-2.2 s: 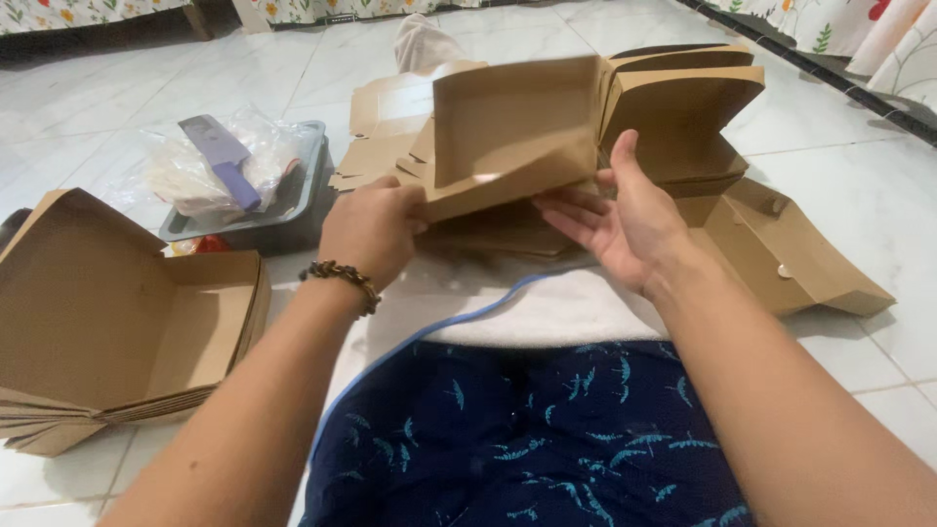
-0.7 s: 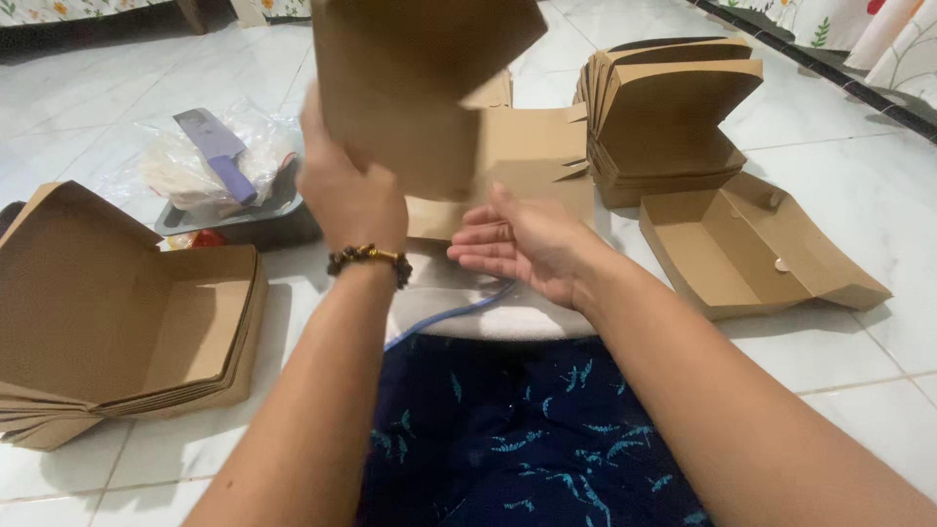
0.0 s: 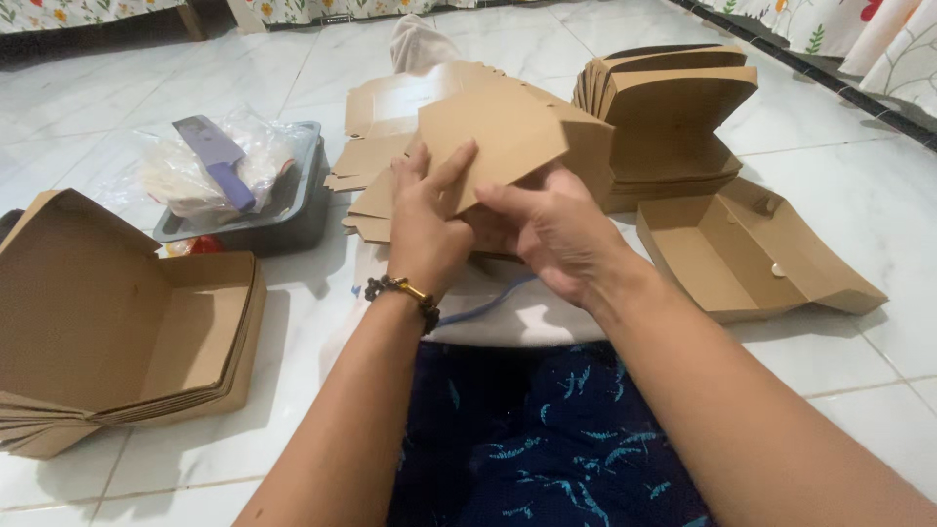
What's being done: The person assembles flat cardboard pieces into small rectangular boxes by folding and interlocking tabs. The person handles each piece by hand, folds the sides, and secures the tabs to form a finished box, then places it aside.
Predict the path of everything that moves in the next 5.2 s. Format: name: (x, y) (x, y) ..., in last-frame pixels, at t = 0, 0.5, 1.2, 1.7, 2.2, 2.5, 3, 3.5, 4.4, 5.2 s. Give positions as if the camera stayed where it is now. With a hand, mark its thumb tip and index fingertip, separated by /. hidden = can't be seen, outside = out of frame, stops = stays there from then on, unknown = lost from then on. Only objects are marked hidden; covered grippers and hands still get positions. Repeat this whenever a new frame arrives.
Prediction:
brown cardboard clamshell box: (505, 143) (483, 121) (433, 137) (365, 211) (356, 212) (352, 212) (347, 220) (336, 217) (345, 217) (359, 191)
left hand: (455, 220)/(471, 142) (417, 113)/(446, 108) (428, 0)/(402, 11) (484, 164)/(474, 164) (477, 159)/(472, 151) (477, 163)/(473, 161) (467, 156)/(466, 158) (466, 162)/(463, 157) (465, 140)/(463, 141) (489, 120)/(481, 130)
right hand: (494, 185)/(487, 153) (518, 126)/(502, 122) (496, 68)/(487, 65) (519, 172)/(513, 169) (498, 161)/(497, 157) (496, 158)/(495, 162) (495, 158)/(503, 152) (481, 175)/(484, 170) (481, 156)/(466, 138) (458, 208)/(451, 204)

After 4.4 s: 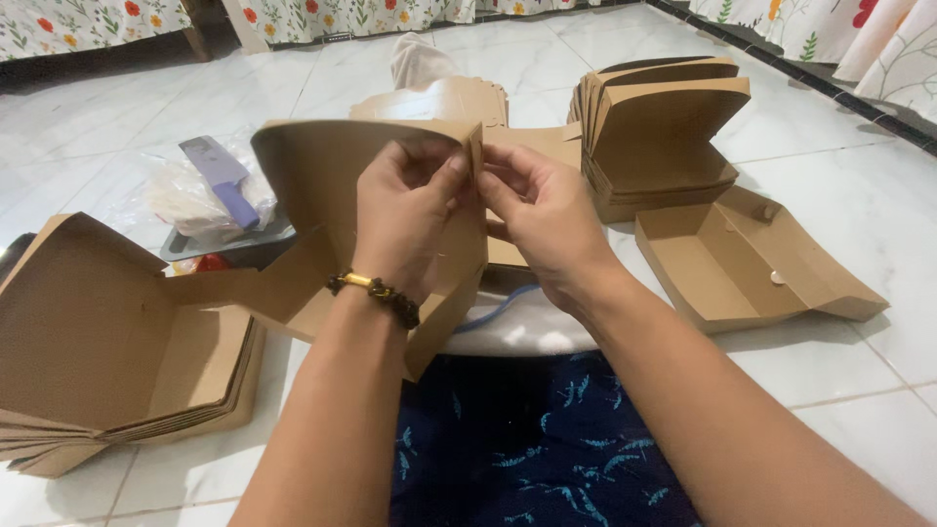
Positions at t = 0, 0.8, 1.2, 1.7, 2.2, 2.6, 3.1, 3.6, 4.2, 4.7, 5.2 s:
brown cardboard clamshell box: (344, 234) (357, 209) (380, 154) (465, 190) (484, 199) (480, 194) (477, 183) (478, 189) (481, 187) (484, 185) (497, 208)
left hand: (459, 157)/(458, 158) (481, 137)/(474, 147) (501, 183)/(508, 173) (439, 278)/(411, 266) (432, 264)/(433, 271) (435, 259)/(433, 255) (413, 236)/(406, 228) (418, 253)/(412, 238) (429, 250)/(406, 231) (450, 246)/(442, 246) (332, 167)/(319, 172)
right hand: (475, 173)/(460, 155) (454, 223)/(447, 219) (460, 254)/(461, 219) (550, 239)/(550, 232) (527, 258)/(537, 273) (516, 260)/(525, 265) (564, 228)/(570, 194) (553, 239)/(542, 217) (541, 227)/(550, 228) (555, 215)/(601, 181) (604, 224)/(622, 172)

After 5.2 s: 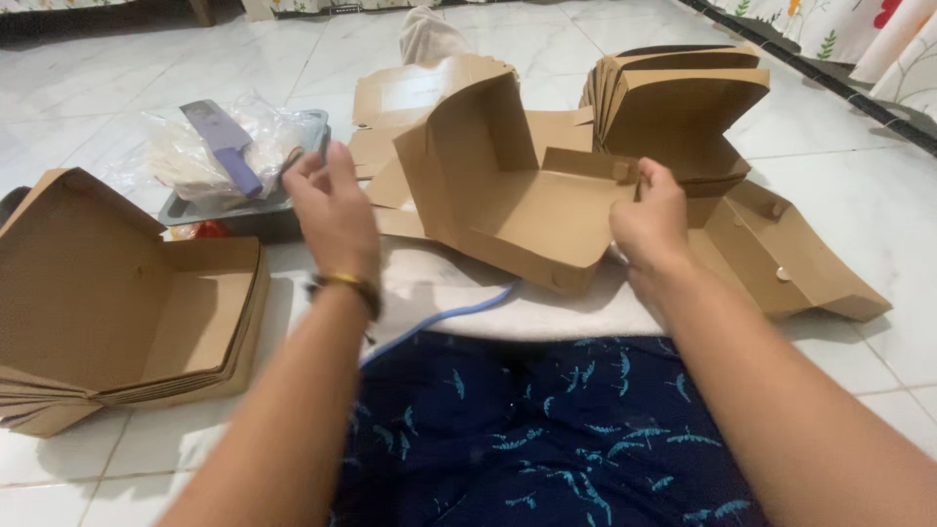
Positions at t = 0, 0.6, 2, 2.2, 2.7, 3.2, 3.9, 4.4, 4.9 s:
brown cardboard clamshell box: (505, 190) (484, 213) (390, 173) (402, 133) (478, 229) (485, 232) (483, 245) (489, 194) (892, 149)
left hand: (342, 136)/(326, 141) (367, 145)/(449, 188) (289, 180)/(349, 141) (195, 124)/(256, 103) (412, 170)/(425, 168) (418, 173)/(422, 166) (397, 171)/(389, 162) (387, 157)/(404, 174) (594, 167)/(610, 196)
right hand: (614, 211)/(634, 159) (560, 159)/(548, 97) (478, 182)/(470, 170) (523, 105)/(495, 83) (519, 163)/(494, 159) (546, 171)/(527, 140) (566, 174)/(543, 171) (522, 306)/(496, 233) (743, 234)/(746, 170)

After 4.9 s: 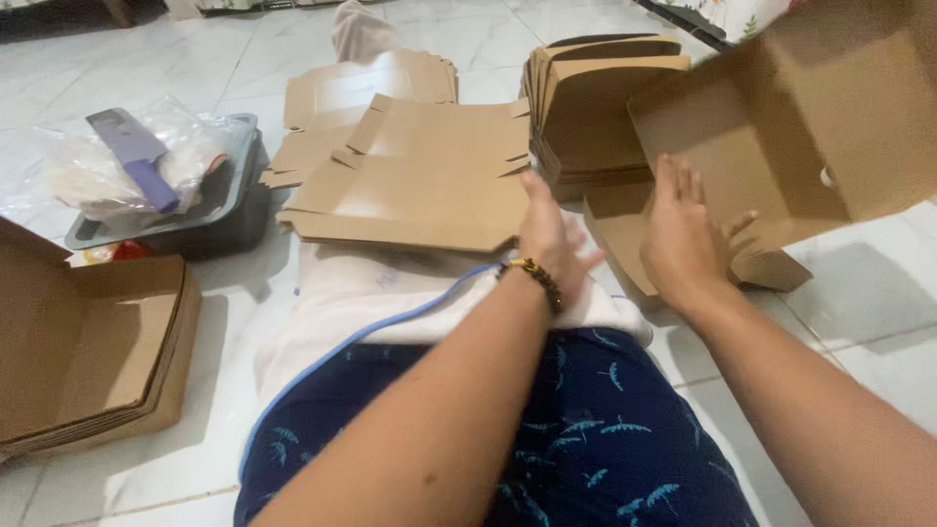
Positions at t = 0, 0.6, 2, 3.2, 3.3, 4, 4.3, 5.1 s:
brown cardboard clamshell box: (783, 139) (726, 225) (686, 250) stops
brown cardboard box blank: (417, 173) (417, 173) (417, 173) (425, 182) (425, 177) (438, 186) (398, 175) (387, 111)
left hand: (526, 170)/(548, 196) (575, 217)/(614, 248) (359, 214)/(346, 213) (430, 233)/(422, 220) (438, 222)/(426, 222) (437, 174)/(440, 210) (436, 152)/(432, 172) (441, 159)/(434, 153)
right hand: (672, 224)/(669, 163) (613, 247)/(614, 200) (544, 226)/(573, 200) (513, 192)/(533, 183) (500, 194)/(561, 163) (489, 244)/(488, 180) (440, 250)/(425, 202) (456, 175)/(472, 176)

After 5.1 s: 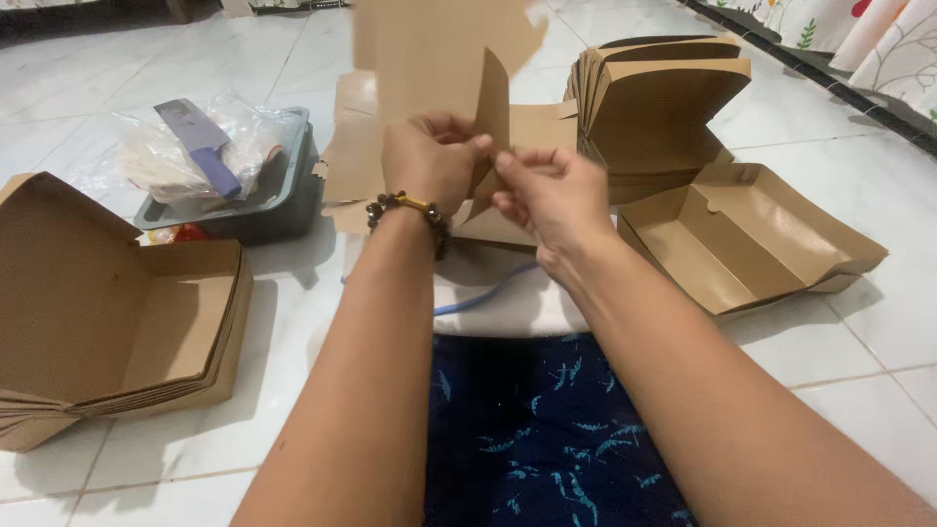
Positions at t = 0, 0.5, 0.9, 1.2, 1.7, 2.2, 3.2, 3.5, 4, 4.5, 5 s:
brown cardboard box blank: (439, 88) (448, 109) (439, 105) (418, 103) (482, 86) (488, 92) (557, 135) (547, 135) (465, 113) (457, 112) (456, 124)
left hand: (486, 140)/(479, 135) (470, 196)/(464, 189) (480, 182)/(473, 179) (484, 185)/(476, 187) (524, 161)/(513, 173) (516, 161)/(513, 176) (478, 202)/(480, 187) (487, 195)/(482, 192) (490, 178)/(487, 173) (485, 185)/(475, 180) (474, 182)/(459, 182)
right hand: (501, 158)/(516, 160) (481, 201)/(501, 201) (495, 184)/(505, 190) (491, 189)/(493, 179) (531, 181)/(503, 173) (550, 170)/(520, 213) (573, 153)/(535, 167) (560, 163)/(545, 164) (511, 184)/(542, 177) (513, 182)/(539, 165) (505, 192)/(545, 181)

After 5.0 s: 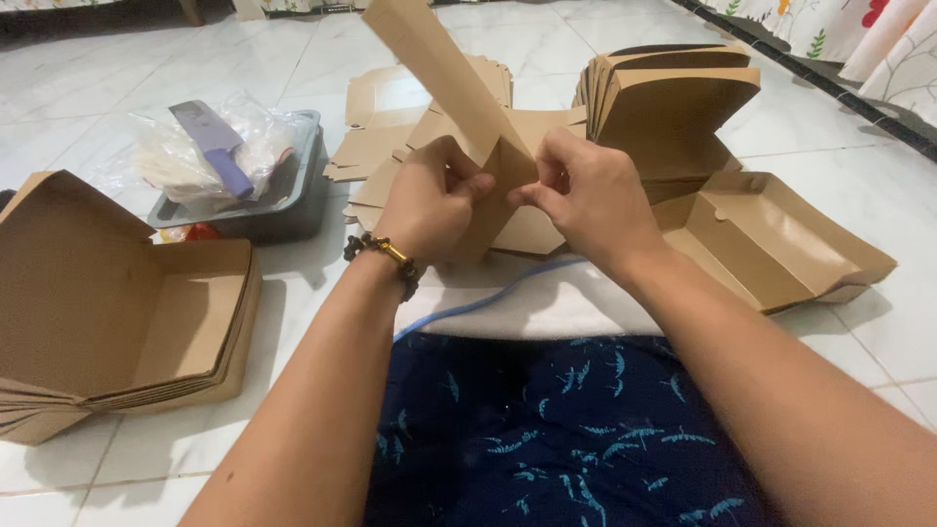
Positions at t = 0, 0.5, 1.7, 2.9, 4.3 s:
brown cardboard box blank: (468, 124) (451, 121) (494, 142) (458, 122) (439, 151)
left hand: (485, 182)/(470, 182) (473, 200)/(490, 164) (439, 279)/(452, 215) (463, 242)/(492, 223) (443, 147)/(439, 123)
right hand: (516, 193)/(556, 183) (519, 191)/(501, 171) (537, 206)/(540, 214) (575, 158)/(554, 149) (489, 197)/(484, 180)

